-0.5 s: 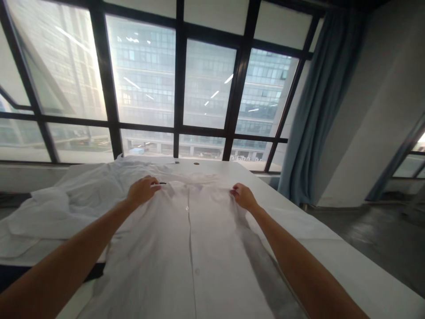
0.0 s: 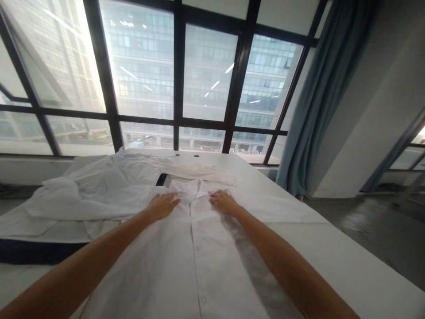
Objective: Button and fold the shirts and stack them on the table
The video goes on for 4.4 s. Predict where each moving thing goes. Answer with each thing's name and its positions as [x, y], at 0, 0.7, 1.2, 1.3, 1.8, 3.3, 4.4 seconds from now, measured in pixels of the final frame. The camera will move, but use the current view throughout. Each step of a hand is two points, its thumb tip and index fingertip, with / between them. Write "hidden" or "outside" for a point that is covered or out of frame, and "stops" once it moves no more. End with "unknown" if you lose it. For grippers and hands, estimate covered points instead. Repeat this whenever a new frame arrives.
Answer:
white button-up shirt: [195, 253] [197, 266] [194, 240] [195, 242] [195, 238] stops
left hand: [177, 200]/[176, 195] [172, 195]/[177, 192] [175, 183]/[176, 184] [176, 185]/[180, 182] [178, 184]/[178, 182] [172, 182]/[175, 181] [170, 186]/[172, 186]
right hand: [211, 198]/[212, 197] [215, 196]/[205, 189] [200, 183]/[202, 185] [198, 186]/[199, 186] [202, 178]/[203, 175] [204, 192]/[207, 191] [208, 180]/[208, 177]

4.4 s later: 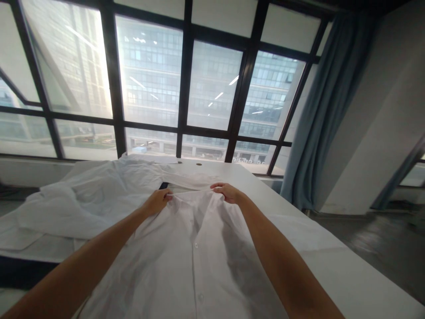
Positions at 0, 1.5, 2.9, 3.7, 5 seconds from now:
white button-up shirt: [196, 257] [196, 264] [196, 275] stops
left hand: [171, 196]/[174, 197] [188, 204]/[188, 206] [190, 208]/[189, 205] stops
right hand: [212, 192]/[211, 189] [194, 209]/[193, 209] stops

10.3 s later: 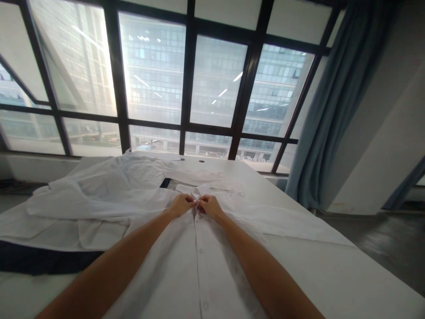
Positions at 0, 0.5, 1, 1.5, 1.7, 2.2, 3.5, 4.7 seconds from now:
white button-up shirt: [199, 262] [201, 264] [201, 264] [201, 265] [201, 263] [201, 264] [201, 259] [201, 304]
left hand: [196, 202]/[195, 203] [195, 205]/[195, 204] [193, 203]/[195, 204] [192, 201]/[193, 203] [192, 202]/[193, 205] [192, 202]/[193, 207] [194, 206]/[193, 198] [127, 267]/[148, 265]
right hand: [198, 201]/[198, 204] [197, 202]/[197, 204] [196, 205]/[198, 204] [195, 205]/[196, 205] [196, 206]/[196, 204] [196, 204]/[196, 203] [200, 204]/[204, 197] [269, 247]/[250, 231]

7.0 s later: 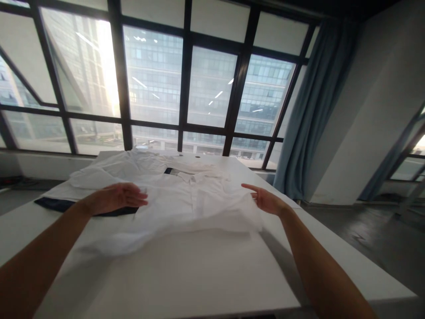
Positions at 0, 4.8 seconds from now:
white button-up shirt: [193, 204] [190, 226]
left hand: [125, 184]/[138, 193] [178, 181]/[173, 180]
right hand: [257, 190]/[243, 188] [199, 228]/[206, 229]

